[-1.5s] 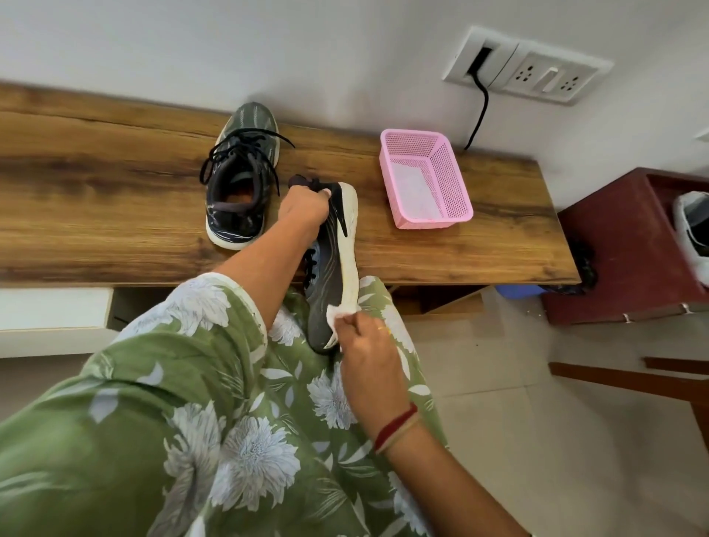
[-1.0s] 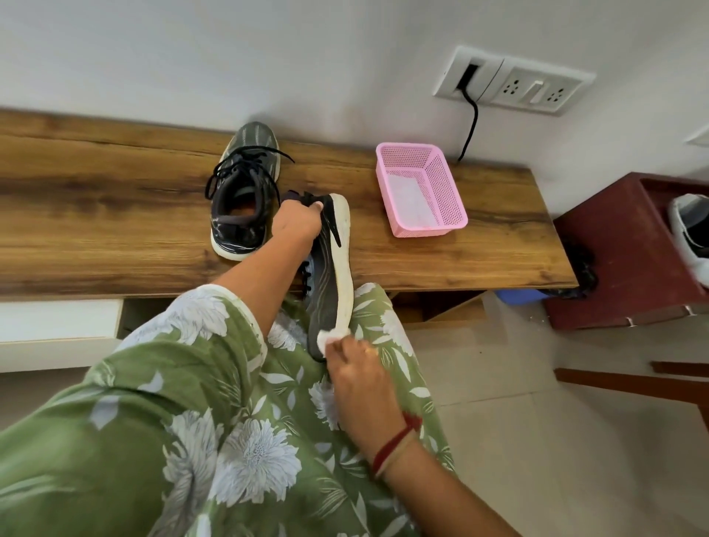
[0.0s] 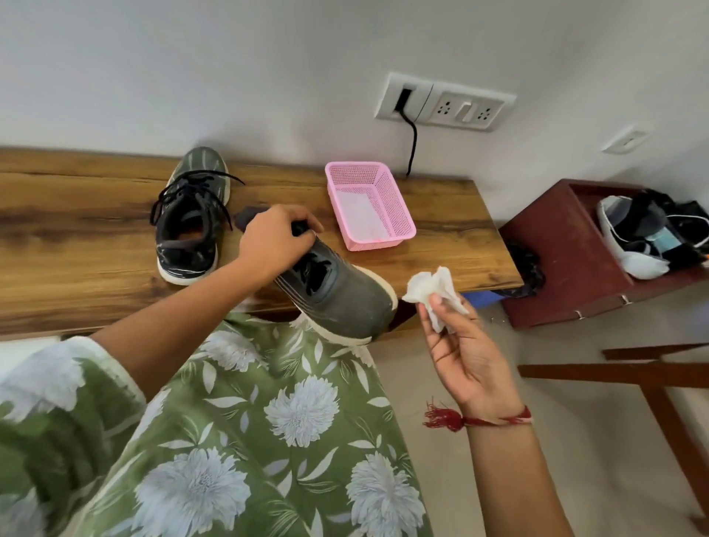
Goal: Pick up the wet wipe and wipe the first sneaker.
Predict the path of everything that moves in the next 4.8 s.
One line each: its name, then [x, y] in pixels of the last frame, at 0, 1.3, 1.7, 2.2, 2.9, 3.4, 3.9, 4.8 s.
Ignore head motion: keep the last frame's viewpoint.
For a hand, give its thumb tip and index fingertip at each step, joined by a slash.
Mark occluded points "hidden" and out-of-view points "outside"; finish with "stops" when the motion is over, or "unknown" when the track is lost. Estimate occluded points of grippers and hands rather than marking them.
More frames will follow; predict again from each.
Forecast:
black and gray sneaker: [321, 279] [271, 285] [272, 285] [274, 286] [282, 274] [270, 294] [274, 294] [280, 298]
white wet wipe: [433, 292] [355, 324] [346, 302] [346, 310] [383, 340] [384, 245] [316, 209] [312, 227]
left hand: [311, 229]/[321, 228] [248, 257]/[261, 253] [252, 257]/[263, 255] [255, 254]/[265, 254] [273, 281]/[290, 241] [281, 266]/[268, 254] stops
right hand: [434, 300]/[436, 281] [367, 327]/[340, 319] [353, 309]/[337, 291] [356, 319]/[341, 294] [387, 356]/[372, 324] [387, 249]/[376, 230] [317, 210]/[311, 205] [325, 228]/[313, 219]

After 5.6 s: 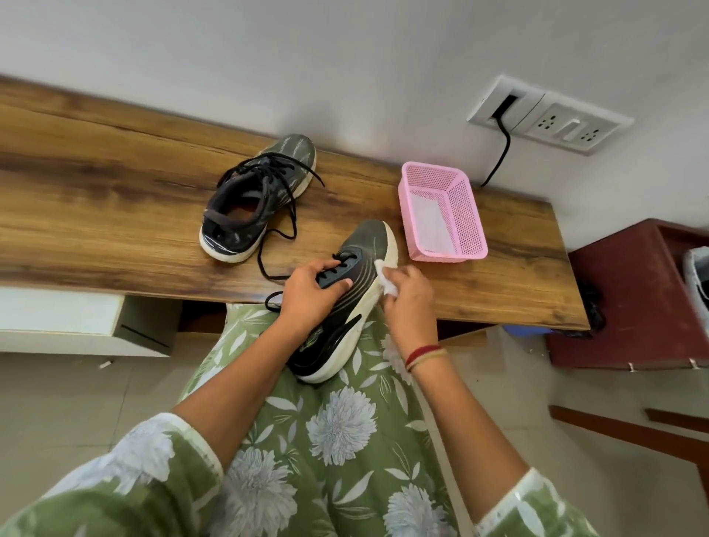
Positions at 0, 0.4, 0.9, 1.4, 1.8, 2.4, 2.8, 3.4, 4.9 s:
black and gray sneaker: [346, 301] [341, 302] [341, 296] [339, 298] [331, 294] [333, 295] [331, 296] [332, 290] [322, 286]
white wet wipe: [385, 279] [395, 270] [335, 357] [341, 373] [356, 310] [350, 325] [375, 291] [333, 370] [335, 374]
left hand: [350, 278]/[340, 260] [346, 279]/[341, 262] [339, 286]/[328, 260] [335, 291]/[325, 267] [325, 288]/[318, 266] [324, 292]/[321, 270] [328, 288]/[316, 268] [336, 307]/[312, 266] [315, 270]/[325, 286]
right hand: [391, 288]/[386, 265] [394, 280]/[394, 251] [350, 361]/[331, 339] [352, 376]/[334, 358] [367, 317]/[355, 301] [360, 342]/[347, 322] [385, 300]/[372, 278] [347, 371]/[333, 351] [344, 390]/[337, 385]

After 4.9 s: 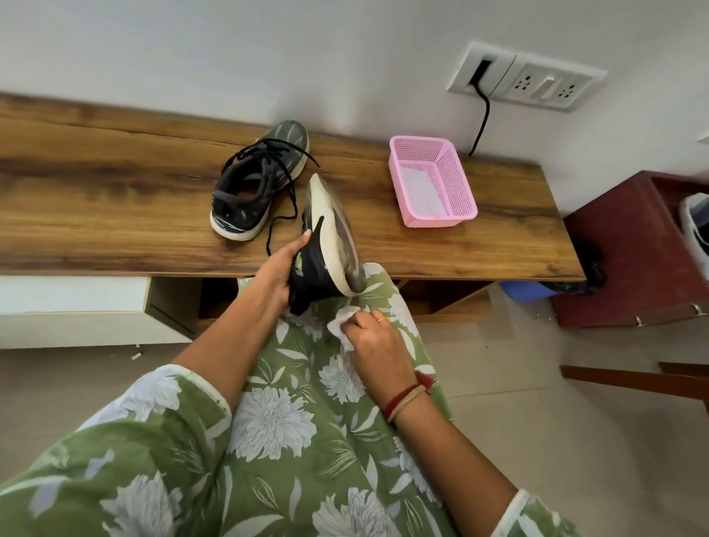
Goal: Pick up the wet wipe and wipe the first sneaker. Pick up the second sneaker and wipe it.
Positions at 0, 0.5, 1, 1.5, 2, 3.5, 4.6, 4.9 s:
black and gray sneaker: [323, 249] [351, 235] [336, 202] [348, 201] [355, 195] [352, 189] stops
black and gray sneaker: [258, 182] [258, 182] [258, 182] [258, 182] [258, 182] [328, 236] [332, 262] [333, 264]
white wet wipe: [342, 324] [375, 318] [382, 304] [375, 300] [373, 294] [428, 309] [430, 284] [403, 271]
left hand: [316, 234]/[326, 250] [362, 241]/[332, 196] [345, 221]/[354, 175] [367, 234]/[346, 199] [371, 223]/[343, 193] [323, 218]/[336, 222] [330, 272]/[346, 276] [335, 271]/[351, 280]
right hand: [352, 338]/[344, 333] [368, 323]/[373, 306] [372, 308]/[371, 293] [366, 303]/[364, 290] [377, 313]/[365, 287] [426, 303]/[429, 294] [430, 272]/[408, 262] [412, 267]/[395, 254]

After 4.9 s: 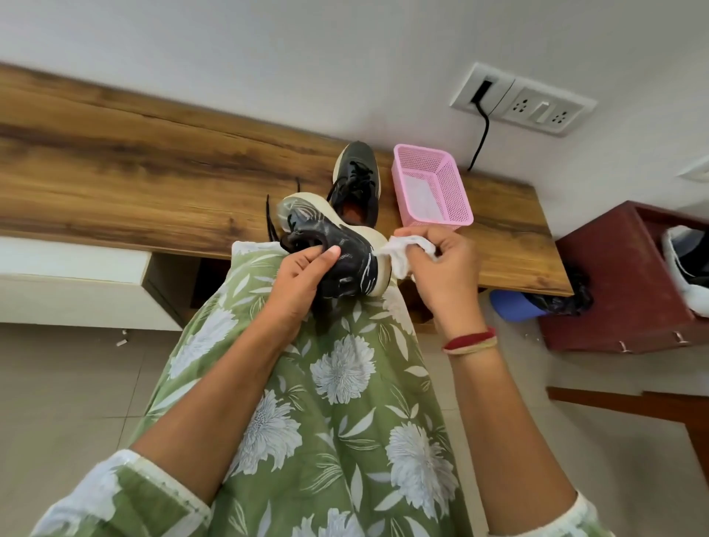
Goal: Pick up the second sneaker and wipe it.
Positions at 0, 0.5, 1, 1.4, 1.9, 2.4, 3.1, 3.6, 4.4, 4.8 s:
white wet wipe: [403, 251] [390, 258] [367, 211] [368, 236] [347, 271] [390, 254] [376, 258] [333, 293] [364, 276] [369, 264]
left hand: [338, 248]/[353, 257] [344, 246]/[355, 264] [341, 256]/[354, 257] [331, 243]/[347, 265] [333, 243]/[333, 277] [333, 242]/[345, 263] [335, 246]/[348, 263] [338, 247]/[331, 272] [325, 243]/[340, 261] [327, 243]/[347, 257]
right hand: [412, 249]/[397, 234] [392, 259]/[382, 243] [358, 213]/[348, 206] [377, 244]/[358, 228] [368, 271]/[344, 267] [389, 253]/[378, 232] [385, 266]/[365, 246] [342, 293]/[313, 286] [362, 276]/[345, 261] [380, 272]/[367, 254]

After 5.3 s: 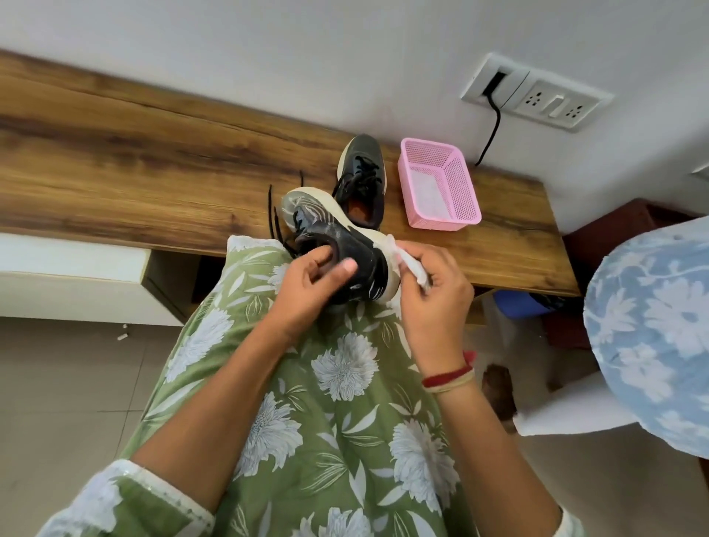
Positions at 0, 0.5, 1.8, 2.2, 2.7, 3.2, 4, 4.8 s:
white wet wipe: [408, 262] [379, 315] [388, 286] [367, 271] [364, 274] [345, 305] [373, 290] [369, 282]
left hand: [360, 265]/[360, 258] [369, 250]/[360, 236] [366, 231]/[364, 239] [362, 234]/[363, 238] [356, 240]/[361, 245] [344, 241]/[359, 252] [323, 274]/[345, 267] [335, 267]/[348, 228]
right hand: [408, 258]/[402, 241] [389, 322]/[375, 294] [399, 284]/[391, 266] [379, 274]/[369, 250] [377, 275]/[366, 257] [358, 320]/[340, 297] [381, 294]/[366, 270] [376, 295]/[364, 264]

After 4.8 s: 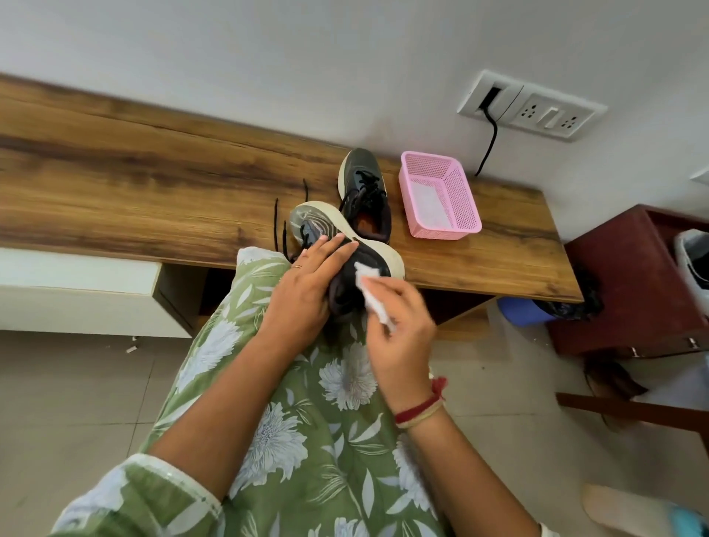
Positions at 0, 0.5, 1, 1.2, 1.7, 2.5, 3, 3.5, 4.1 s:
black and gray sneaker: [343, 252] [345, 254] [340, 256] [336, 259] [324, 255] [324, 253] [298, 249] [277, 235] [295, 241]
white wet wipe: [372, 291] [348, 311] [396, 287] [387, 265] [354, 256] [351, 272] [311, 297] [295, 265] [315, 279]
left hand: [339, 277]/[351, 240] [341, 274]/[351, 243] [333, 275]/[317, 226] [325, 276]/[307, 228] [307, 268]/[300, 222] [307, 264]/[297, 225] [260, 257]/[266, 217] [248, 254]/[253, 208] [269, 249]/[279, 211]
right hand: [379, 304]/[367, 274] [350, 329]/[333, 302] [389, 289]/[381, 265] [392, 275]/[373, 249] [367, 265]/[342, 242] [366, 288]/[344, 264] [327, 310]/[297, 287] [316, 283]/[289, 259] [336, 297]/[309, 275]

